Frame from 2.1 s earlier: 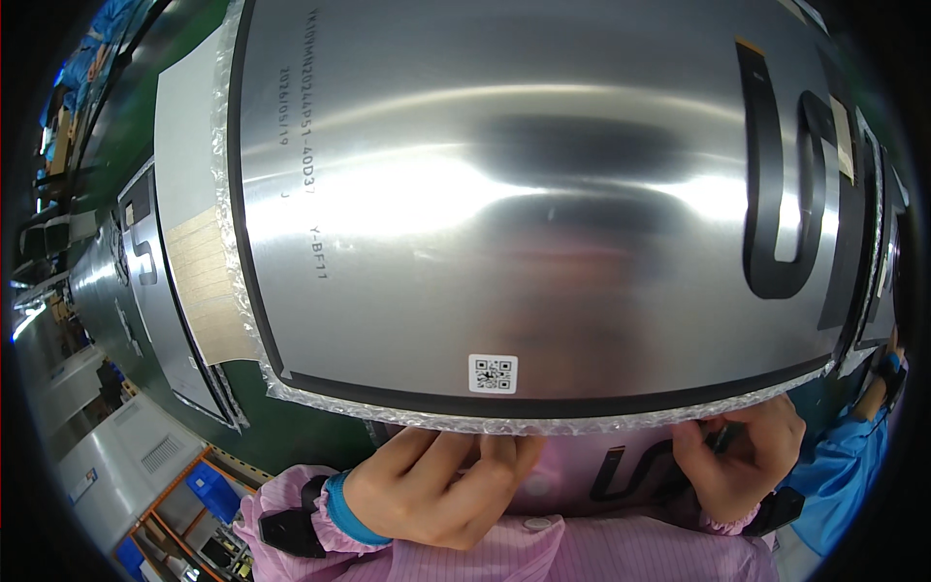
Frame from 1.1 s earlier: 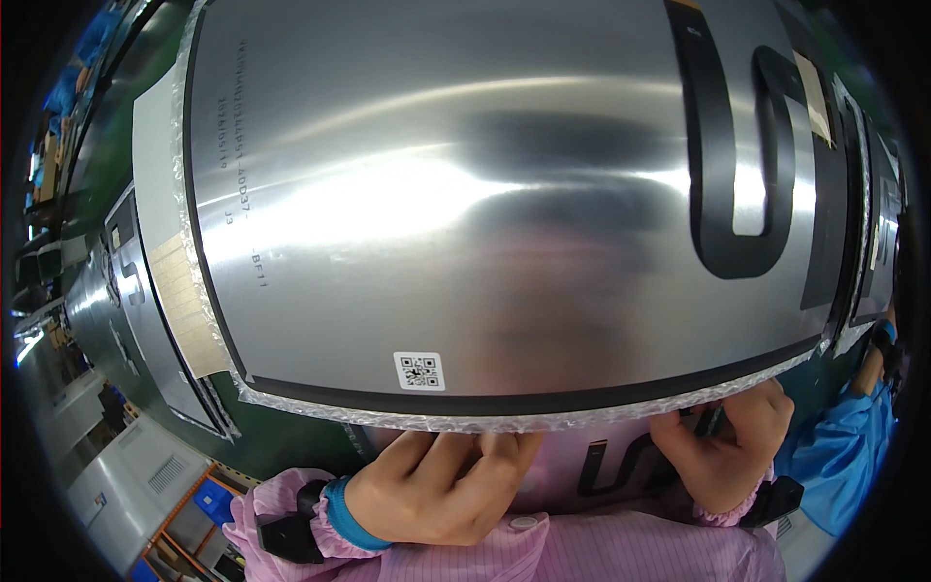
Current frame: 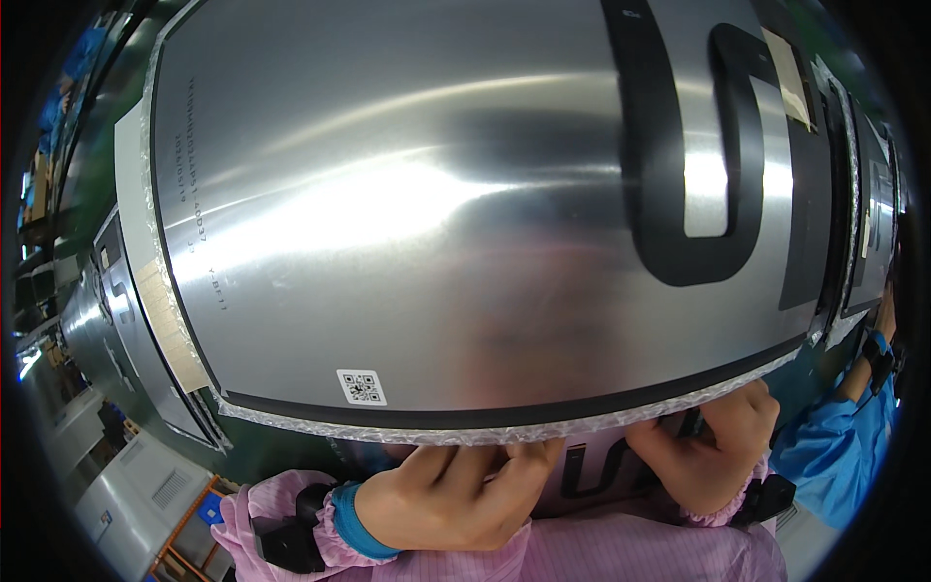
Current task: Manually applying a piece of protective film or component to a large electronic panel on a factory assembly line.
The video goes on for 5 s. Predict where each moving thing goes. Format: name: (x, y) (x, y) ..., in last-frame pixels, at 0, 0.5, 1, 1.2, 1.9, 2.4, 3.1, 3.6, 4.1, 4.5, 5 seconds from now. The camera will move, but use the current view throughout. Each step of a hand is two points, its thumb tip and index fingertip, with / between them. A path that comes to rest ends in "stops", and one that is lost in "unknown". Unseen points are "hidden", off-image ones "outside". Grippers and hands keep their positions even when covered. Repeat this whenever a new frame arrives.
left hand: (512, 448)/(540, 410) (501, 442)/(542, 412) (495, 445)/(546, 405) (497, 448)/(551, 404) (511, 445)/(543, 411) (505, 449)/(519, 419) (521, 451)/(525, 418) (507, 449)/(539, 413) (493, 444)/(545, 405) (509, 446)/(555, 409) (529, 443)/(568, 408)
right hand: (636, 406)/(658, 372) (641, 410)/(665, 373) (660, 411)/(683, 390) (664, 408)/(688, 393) (669, 403)/(690, 382) (671, 420)/(690, 400) (677, 413)/(699, 397) (674, 404)/(694, 371) (670, 405)/(689, 373) (668, 409)/(687, 376) (663, 412)/(682, 373)

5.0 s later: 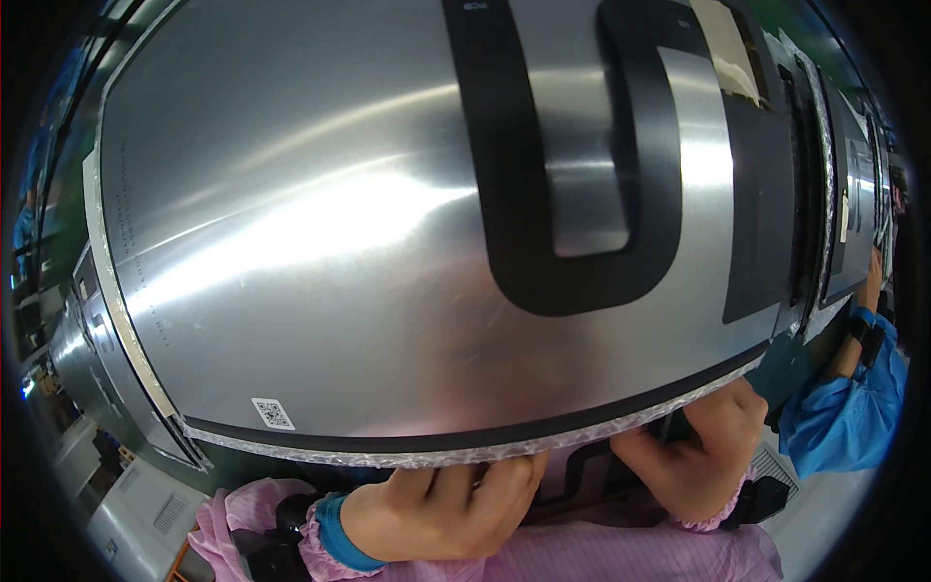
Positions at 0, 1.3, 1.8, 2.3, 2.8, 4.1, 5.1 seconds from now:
left hand: (485, 454)/(521, 419) (485, 455)/(536, 419) (496, 461)/(546, 414) (501, 468)/(542, 408) (517, 472)/(546, 420) (536, 462)/(576, 397) (421, 486)/(425, 425)
right hand: (624, 418)/(640, 378) (622, 415)/(632, 376) (643, 397)/(653, 363) (607, 415)/(641, 369) (628, 409)/(640, 368) (650, 379)/(666, 362) (632, 380)/(662, 345)

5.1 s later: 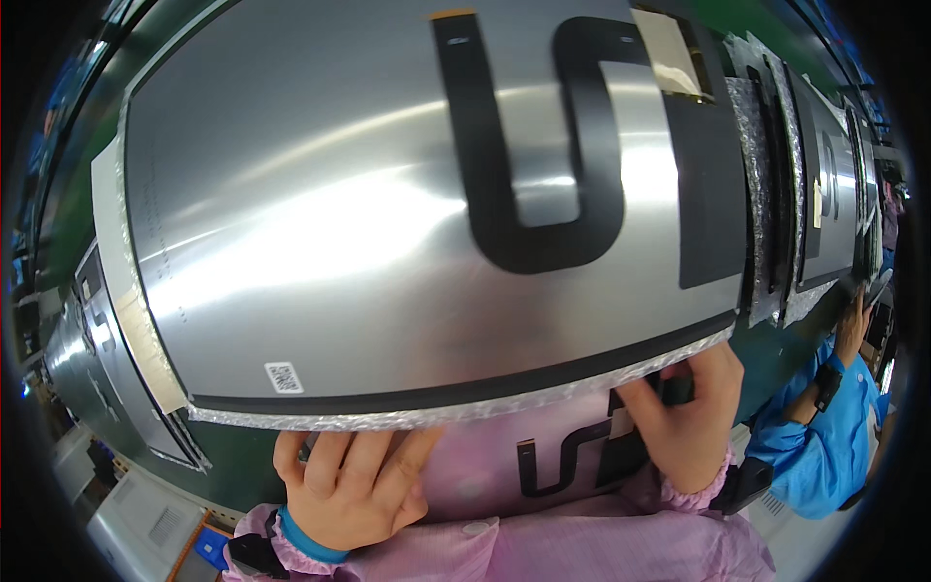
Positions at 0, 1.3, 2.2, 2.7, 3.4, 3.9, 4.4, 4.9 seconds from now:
silver display panel on bubble wrap: (502, 463) (502, 463) (502, 463) (502, 463) (478, 448) (482, 424) (474, 454) (475, 472)
left hand: (418, 477)/(420, 417) (457, 462)/(454, 405) (429, 436)/(432, 393) (513, 460)/(513, 388) (307, 384)/(271, 361) (286, 354)/(274, 357) (272, 389)/(265, 388) (320, 472)/(261, 421)
right hand: (617, 368)/(643, 332) (531, 460)/(524, 394) (537, 453)/(550, 379) (578, 394)/(611, 342) (666, 312)/(678, 304) (671, 279)/(675, 271) (693, 307)/(689, 300) (662, 361)/(718, 313)

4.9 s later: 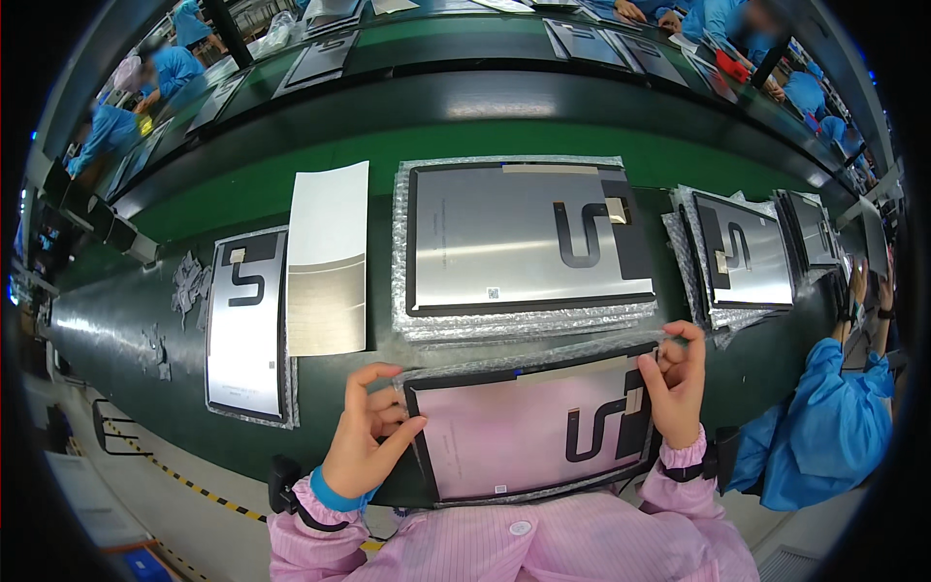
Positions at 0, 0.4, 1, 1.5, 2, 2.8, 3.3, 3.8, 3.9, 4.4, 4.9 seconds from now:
silver display panel on bubble wrap: (532, 428) (525, 276) (525, 220) (522, 229) stops
left hand: (419, 424)/(397, 371) (373, 223)/(348, 177) (409, 182)/(394, 168) (487, 305)/(484, 276) (527, 416)/(512, 408) (528, 416)/(515, 410) (514, 420)/(520, 403) (519, 410)/(503, 399) (512, 404)/(497, 393) (377, 335)/(511, 351) (354, 325)/(489, 329)
right hand: (639, 357)/(665, 324) (645, 183)/(660, 162) (606, 166)/(619, 158) (595, 233)/(605, 225) (514, 366)/(522, 363) (585, 325)/(609, 283) (515, 418)/(523, 402) (531, 427)/(519, 379) (544, 421)/(524, 368) (664, 300)/(547, 312) unknown

